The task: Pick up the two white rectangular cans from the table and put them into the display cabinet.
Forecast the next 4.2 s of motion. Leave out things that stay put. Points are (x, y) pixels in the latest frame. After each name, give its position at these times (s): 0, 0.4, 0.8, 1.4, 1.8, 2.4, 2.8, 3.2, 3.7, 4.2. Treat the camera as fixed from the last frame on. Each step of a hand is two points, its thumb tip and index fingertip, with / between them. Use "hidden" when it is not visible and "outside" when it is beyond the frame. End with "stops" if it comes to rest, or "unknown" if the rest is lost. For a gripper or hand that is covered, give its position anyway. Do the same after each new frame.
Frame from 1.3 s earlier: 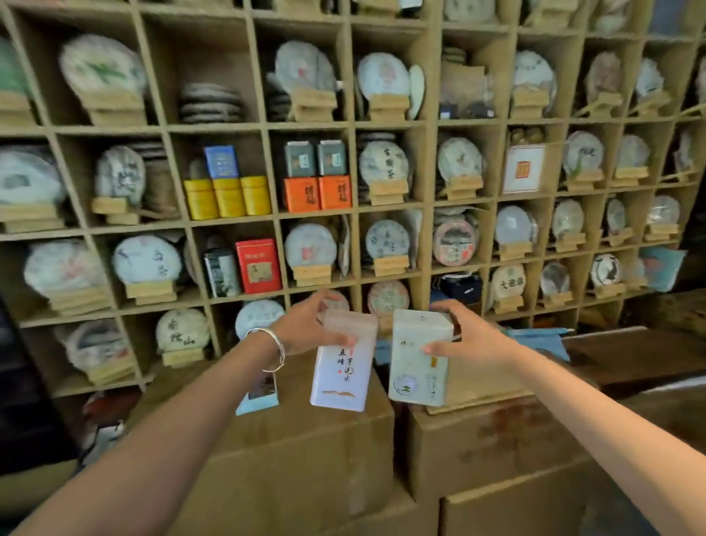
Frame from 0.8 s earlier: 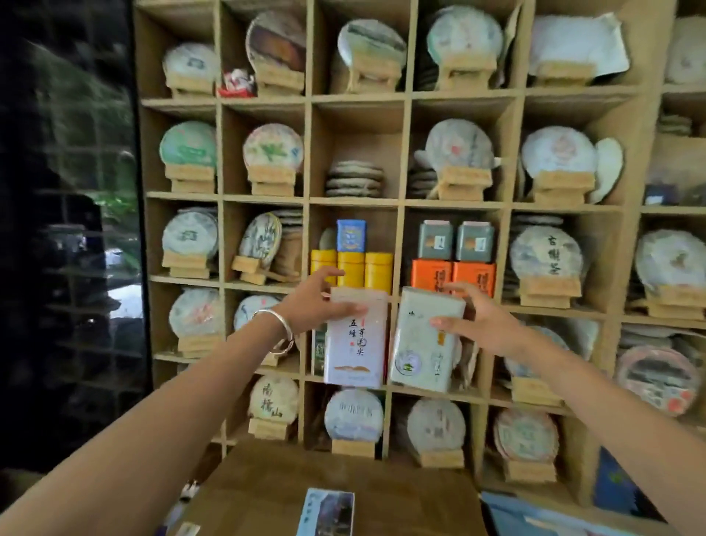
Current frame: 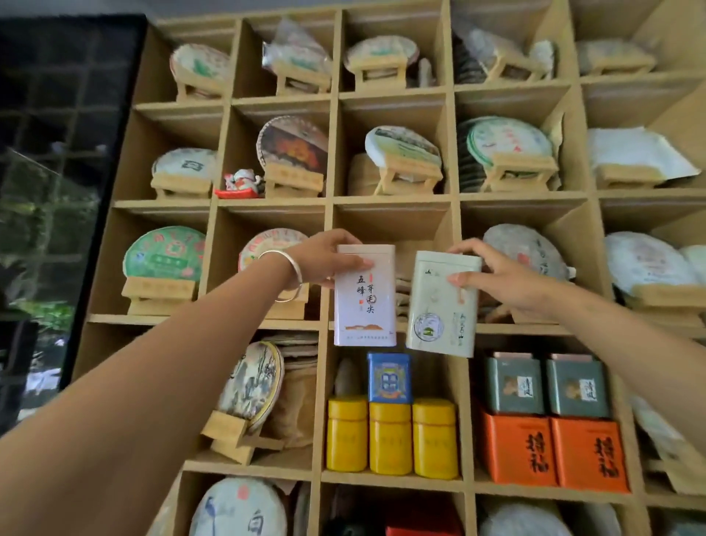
greenish-white tea tin with round sticker: (443, 304) (417, 273) (410, 291) stops
left hand: (369, 263)/(363, 250) (371, 259)/(365, 249) (369, 264)/(366, 258) (374, 277)/(350, 246) (368, 317)/(349, 282) (368, 318)/(349, 285) (369, 319)/(349, 286) (363, 322)/(364, 296) (372, 335)/(374, 311) (356, 309)/(339, 290)
right hand: (449, 278)/(447, 259) (418, 251)/(419, 237) (410, 270)/(407, 260) (410, 294)/(437, 262) (419, 318)/(425, 302) (422, 315)/(427, 307) (422, 316)/(428, 307) (420, 323)/(422, 298) (404, 333)/(403, 308) (421, 310)/(431, 298)

